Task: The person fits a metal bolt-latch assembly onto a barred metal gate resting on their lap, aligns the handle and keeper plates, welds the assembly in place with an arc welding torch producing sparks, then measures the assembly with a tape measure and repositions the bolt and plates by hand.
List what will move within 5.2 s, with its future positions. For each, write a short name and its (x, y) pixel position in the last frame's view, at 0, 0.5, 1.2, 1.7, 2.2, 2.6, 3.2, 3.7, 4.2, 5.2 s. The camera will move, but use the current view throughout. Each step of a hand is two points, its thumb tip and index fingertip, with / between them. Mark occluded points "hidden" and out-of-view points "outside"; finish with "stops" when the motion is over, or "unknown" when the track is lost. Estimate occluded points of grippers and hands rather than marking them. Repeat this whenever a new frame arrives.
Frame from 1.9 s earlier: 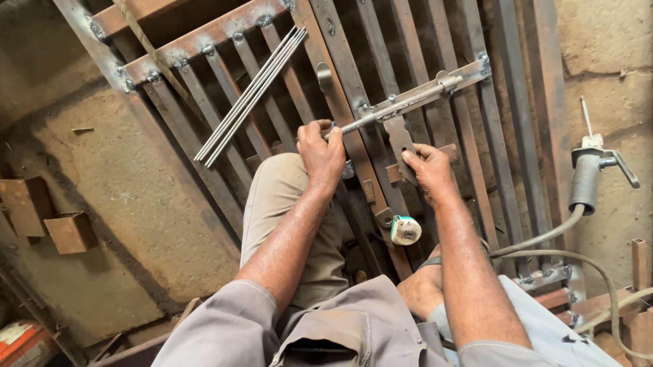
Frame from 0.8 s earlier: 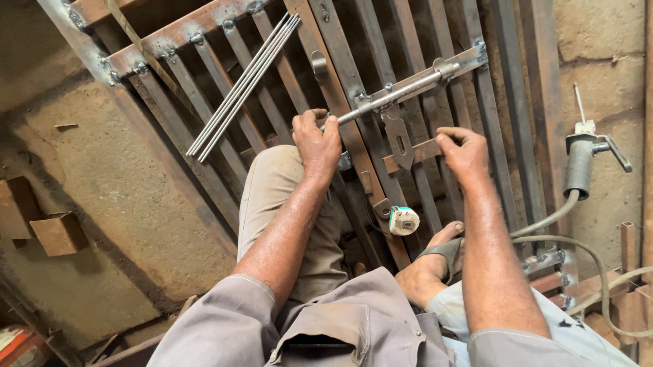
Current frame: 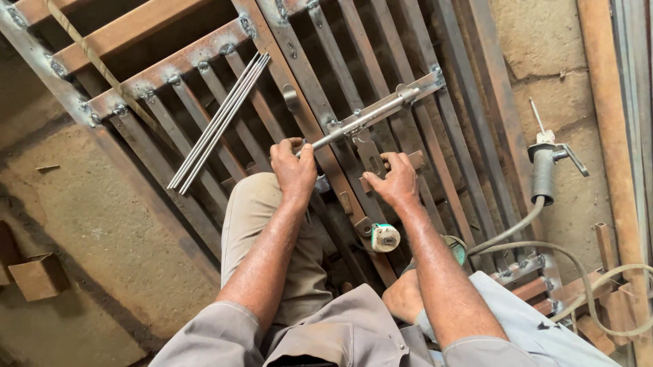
small rounded metal bolt keeper: (291, 98) (291, 98) (281, 125) (294, 135) (306, 144) (316, 141) (313, 144) stops
small rusty rectangular metal shim: (346, 203) (346, 203) (346, 203) (346, 203) (346, 203) (346, 203) (346, 203) (347, 203) (339, 181) (328, 161)
left hand: (307, 144)/(299, 141) (293, 132)/(287, 125) (278, 133)/(282, 117) (281, 164)/(283, 155) (299, 159)/(297, 151) (320, 154)/(313, 140) (318, 153)/(316, 139) (315, 157)/(311, 139) stops
right hand: (363, 172)/(380, 154) (363, 172)/(379, 156) (364, 173)/(379, 158) (363, 172)/(378, 158) (363, 171)/(378, 157) (363, 170)/(378, 157) (364, 173)/(381, 155) (342, 209)/(349, 197) (331, 184)/(338, 175) (323, 163)/(328, 153)

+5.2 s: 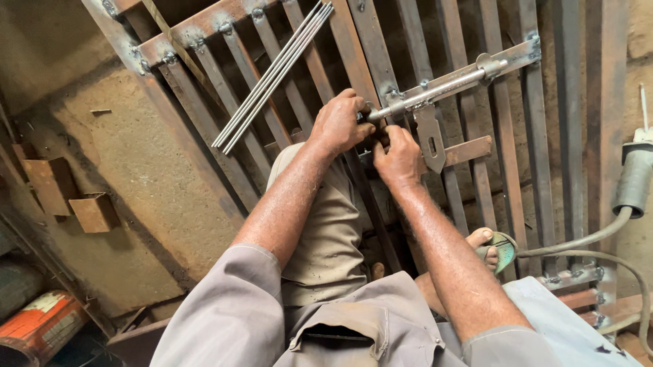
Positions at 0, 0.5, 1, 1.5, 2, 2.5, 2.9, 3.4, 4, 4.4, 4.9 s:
left hand: (371, 131)/(368, 110) (372, 129)/(365, 106) (375, 128)/(364, 100) (369, 105)/(370, 97) (356, 115)/(378, 101) (359, 111)/(375, 103) (359, 117)/(383, 100) (355, 117)/(374, 101) (355, 112)/(373, 97) (353, 114)/(367, 100) (357, 112)/(376, 99)

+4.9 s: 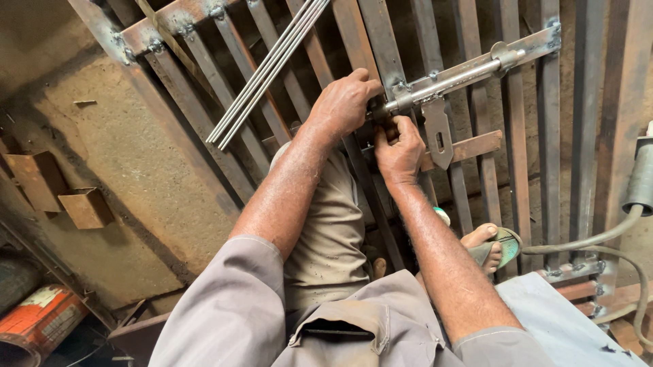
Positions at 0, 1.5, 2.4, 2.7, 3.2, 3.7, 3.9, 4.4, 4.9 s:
left hand: (360, 104)/(381, 89) (377, 95)/(381, 90) (377, 97)/(382, 89) (376, 97)/(381, 91) (375, 95)/(381, 88) (375, 94)/(381, 89) (374, 95)/(382, 89) (308, 70)/(305, 65) (267, 180)/(261, 161)
right hand: (375, 120)/(388, 117) (375, 120)/(388, 117) (383, 120)/(389, 114) (383, 122)/(389, 115) (383, 123)/(389, 115) (383, 123)/(389, 116) (382, 124)/(389, 115) (415, 167)/(423, 154) (423, 188)/(500, 159)

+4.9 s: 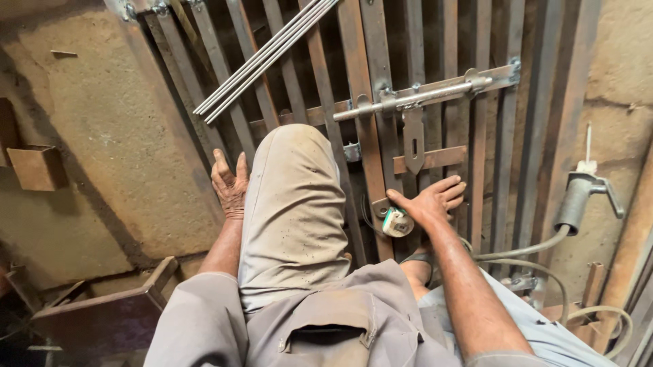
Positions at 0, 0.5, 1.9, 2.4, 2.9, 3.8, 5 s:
steel sliding bolt with slotted hasp handle: (412, 100) (412, 100) (412, 100) (412, 100) (415, 99) (433, 96) (417, 99)
left hand: (244, 166)/(242, 145) (242, 161)/(243, 142) (362, 122)/(359, 112) (362, 114)/(356, 111) stops
right hand: (390, 195)/(459, 178) (387, 197)/(461, 181) (386, 193)/(459, 176) (399, 190)/(461, 172) (407, 142)/(416, 127) (435, 127)/(431, 123) (418, 130)/(416, 126)

